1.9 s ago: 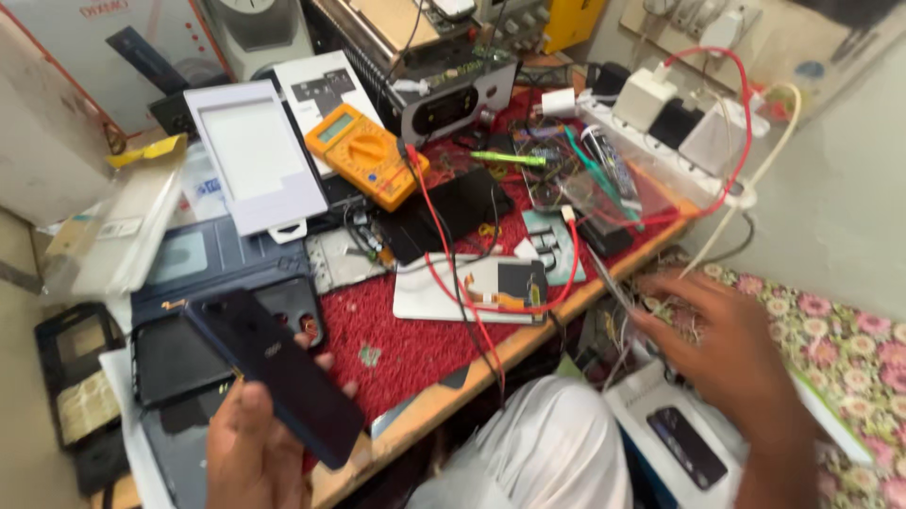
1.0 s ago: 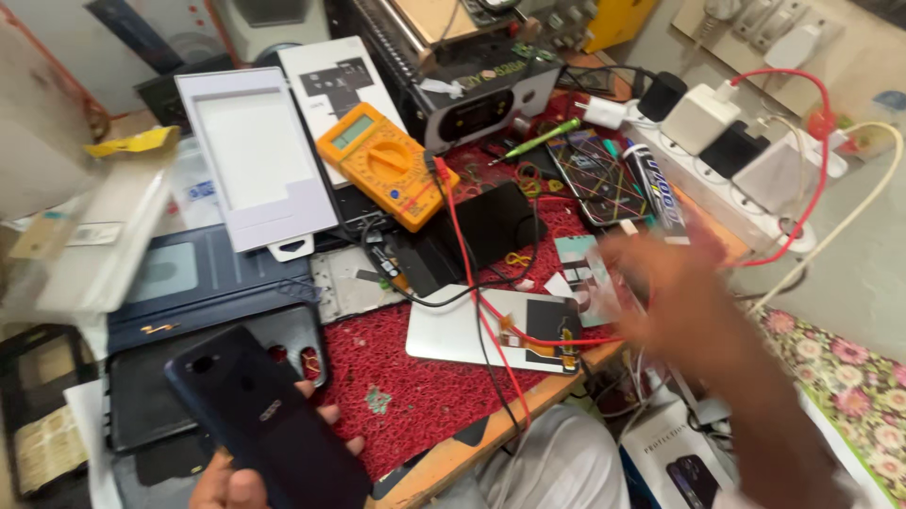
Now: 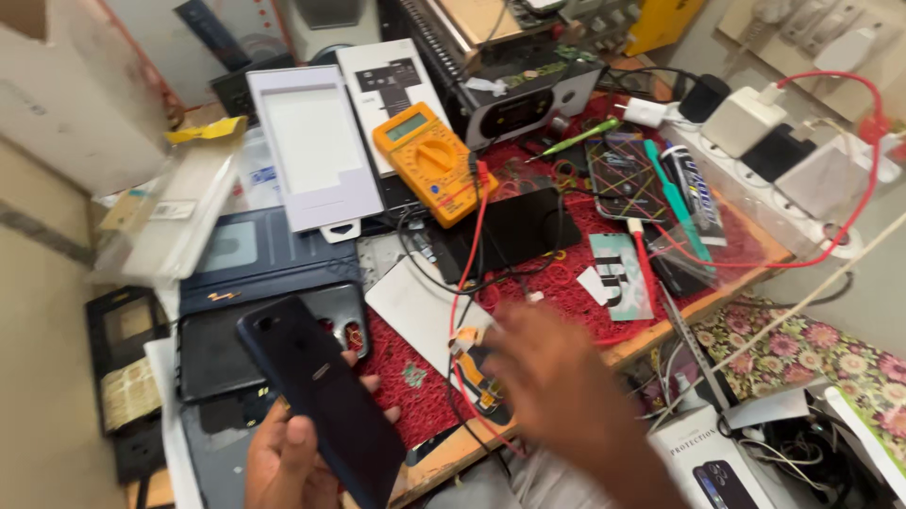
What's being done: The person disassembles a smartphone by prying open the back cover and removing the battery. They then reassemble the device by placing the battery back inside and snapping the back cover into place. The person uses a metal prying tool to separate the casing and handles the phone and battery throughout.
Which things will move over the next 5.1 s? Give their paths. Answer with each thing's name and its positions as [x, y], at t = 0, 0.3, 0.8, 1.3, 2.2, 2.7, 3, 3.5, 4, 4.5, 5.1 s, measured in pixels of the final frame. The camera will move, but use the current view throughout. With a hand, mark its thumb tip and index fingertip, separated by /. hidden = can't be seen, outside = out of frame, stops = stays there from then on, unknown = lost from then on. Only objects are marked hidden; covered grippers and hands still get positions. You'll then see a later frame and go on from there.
dark blue smartphone body: [323, 396] [335, 395] [364, 393] [343, 379] [341, 384] [345, 381] [346, 383] [351, 378] [369, 374] [381, 372] [385, 371]
silver-backed display panel with orange flex cable: [439, 325] [414, 339] [414, 339] [414, 339] [414, 339] [414, 339] [414, 339] [414, 339] [414, 339] [414, 339] hidden
left hand: [293, 418]/[326, 361] [308, 406]/[345, 358] [370, 392]/[353, 338] [385, 392]/[316, 334] [383, 409]/[330, 338] [379, 393]/[333, 331] [380, 397]/[340, 332] [382, 399]/[327, 322] [406, 425]/[332, 322] [420, 429]/[344, 323] [424, 431]/[346, 326]
right hand: [484, 367]/[481, 332] [542, 253]/[519, 204] [470, 426]/[437, 371] [431, 467]/[410, 415] [434, 493]/[408, 404] [443, 485]/[405, 386] [444, 484]/[408, 395] [433, 490]/[394, 389] [427, 419]/[390, 327] [428, 416]/[382, 332] [429, 389]/[391, 340]

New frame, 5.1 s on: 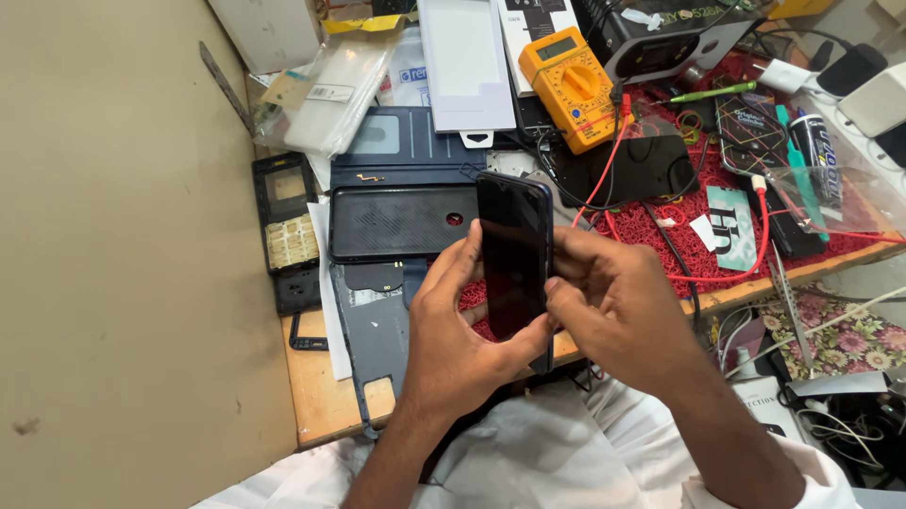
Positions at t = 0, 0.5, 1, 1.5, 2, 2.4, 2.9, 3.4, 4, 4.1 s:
dark blue smartphone body: [515, 264] [526, 264] [532, 263] [533, 265] [537, 265] [530, 263] [517, 266] [513, 266] [512, 264] [505, 265]
left hand: [548, 319]/[488, 217] [552, 323]/[484, 216] [561, 323]/[486, 213] [557, 327]/[486, 217] [559, 326]/[488, 216] [559, 322]/[488, 214] [554, 319]/[478, 219] [555, 325]/[475, 216] [535, 320]/[480, 216] [523, 308]/[486, 212]
right hand: [551, 288]/[520, 240] [564, 292]/[534, 243] [570, 289]/[540, 248] [575, 290]/[539, 248] [576, 289]/[545, 246] [565, 288]/[538, 241] [558, 305]/[547, 279] [550, 313]/[539, 278] [538, 312]/[538, 269] [532, 315]/[535, 269]

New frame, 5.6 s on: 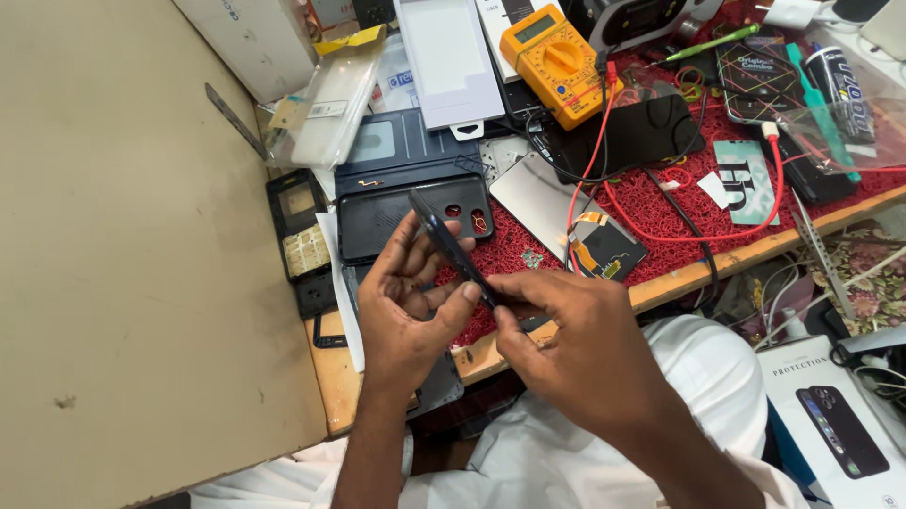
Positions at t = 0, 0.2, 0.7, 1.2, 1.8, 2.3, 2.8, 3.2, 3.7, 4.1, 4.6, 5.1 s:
dark blue smartphone body: [457, 257] [456, 256] [393, 214] [405, 231] [409, 258] [419, 328] [423, 318] [452, 314] [426, 335] [441, 420] [411, 380] [388, 349]
dark phone back cover: hidden hidden hidden hidden hidden hidden [425, 317] [455, 312] [429, 334] hidden hidden hidden
silver-backed display panel with orange flex cable: [566, 221] [566, 221] [566, 221] [566, 221] [566, 221] [566, 221] [566, 221] [560, 207] [638, 168] [495, 141] [530, 175] [530, 175]
left hand: [472, 289]/[426, 208] [474, 286]/[425, 206] [366, 202]/[346, 163] [370, 220]/[369, 193] [379, 244]/[368, 218] [379, 322]/[378, 283] [388, 309]/[381, 269] [423, 308]/[410, 260] [404, 345]/[387, 285] [442, 393]/[455, 360] unknown
right hand: [497, 314]/[490, 277] [500, 318]/[493, 282] [755, 341]/[744, 324] [565, 455]/[560, 440] [568, 371]/[584, 361] [629, 433]/[628, 422] [619, 328]/[627, 307] [566, 252]/[573, 182] [633, 175]/[659, 147] [527, 169]/[542, 159] [653, 48]/outside [661, 89]/[659, 53]

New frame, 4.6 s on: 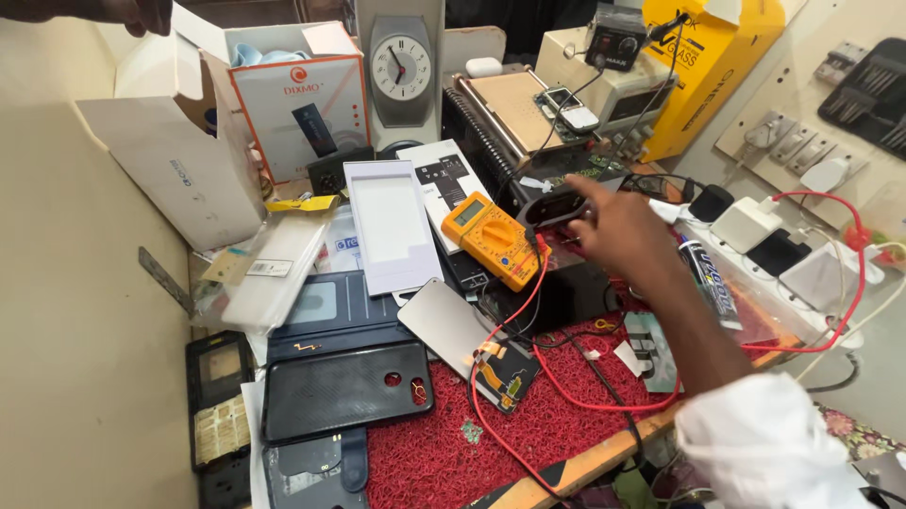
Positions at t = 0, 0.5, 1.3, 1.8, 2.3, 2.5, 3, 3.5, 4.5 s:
dark blue smartphone body: outside outside [417, 465] [396, 449] [387, 451] [383, 453] [393, 450] [408, 445] [410, 423]
right hand: [566, 233]/[563, 188] [576, 271]/[571, 241] outside/[454, 479] outside/[438, 456] outside/[443, 471] outside/[441, 476] outside/[444, 465] outside/[449, 467] [445, 490]/[428, 427]

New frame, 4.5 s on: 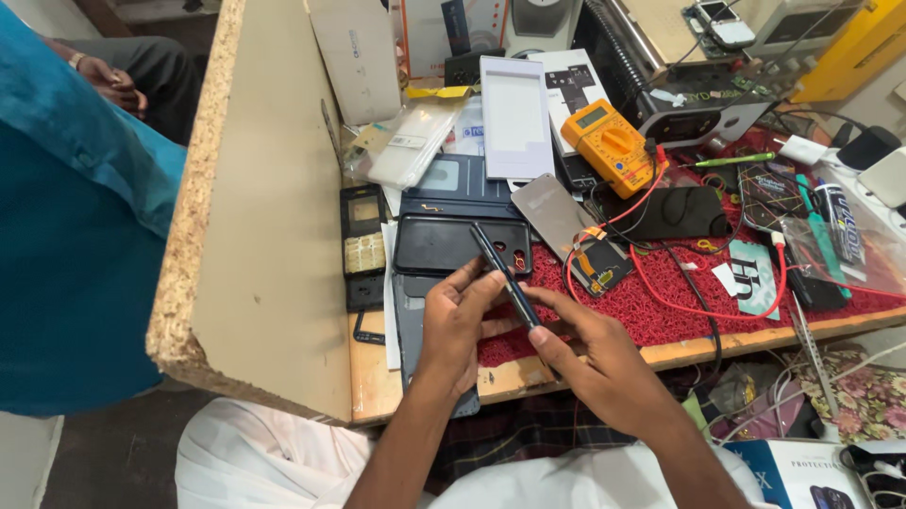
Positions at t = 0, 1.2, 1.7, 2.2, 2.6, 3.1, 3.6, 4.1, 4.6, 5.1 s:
dark blue smartphone body: [508, 287] [503, 320] [490, 324] [506, 279] [516, 269] [490, 237] [483, 259] [489, 260] stops
dark phone back cover: [514, 287] [535, 289] [542, 296] [543, 272] [532, 277] [511, 264] [520, 276] stops
left hand: [497, 277]/[505, 260] [484, 294]/[493, 266] [464, 294]/[484, 280] [523, 246]/[513, 229] [568, 244]/[512, 232] [517, 205]/[505, 208] [487, 221]/[493, 234] [495, 220]/[496, 235] [497, 222]/[498, 235] [499, 231]/[501, 238]
right hand: [534, 337]/[523, 294] [565, 299]/[568, 250] [568, 311]/[569, 261] [532, 304]/[540, 266] [509, 295]/[546, 244] [506, 297]/[540, 246] [505, 300]/[515, 259] [514, 311]/[507, 271] [537, 311]/[525, 283] [517, 325]/[522, 318]

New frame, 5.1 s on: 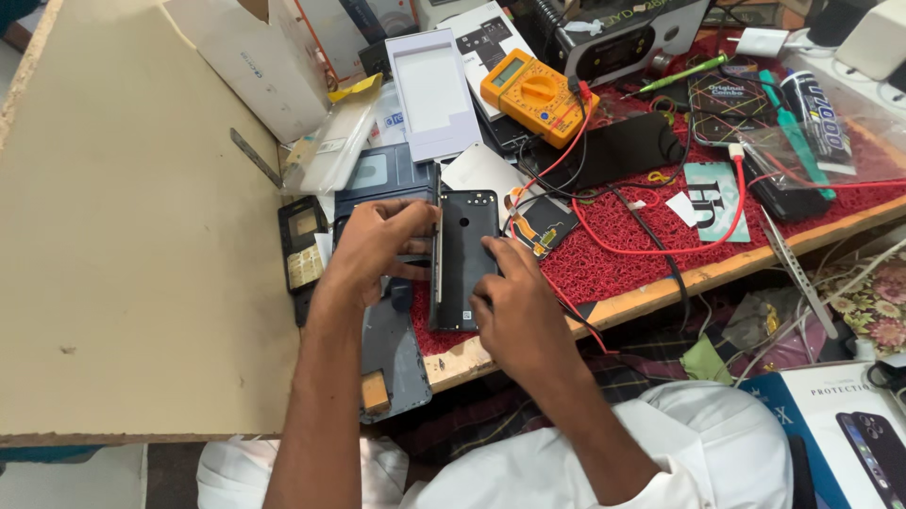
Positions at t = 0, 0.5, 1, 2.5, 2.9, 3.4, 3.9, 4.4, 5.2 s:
dark blue smartphone body: [435, 246] [433, 254] [444, 283] [448, 278] [442, 251] [433, 245] [402, 260] [432, 235] [447, 255]
dark phone back cover: [466, 259] [468, 244] [457, 279] [468, 310] [468, 299] [470, 295] [475, 297] [518, 301] [543, 295]
left hand: [429, 212]/[440, 218] [416, 220]/[421, 204] [429, 249]/[427, 232] [468, 276]/[454, 256] [442, 250]/[442, 245] [431, 269]/[412, 245] [405, 267]/[402, 253] [425, 284]/[416, 237] [471, 300]/[428, 246]
right hand: [474, 302]/[479, 294] [500, 242]/[500, 244] [505, 239]/[494, 228] [516, 301]/[495, 275] [501, 289]/[489, 268] [503, 291]/[493, 273] [516, 296]/[505, 278] [562, 302]/[552, 285] [599, 304]/[590, 282]

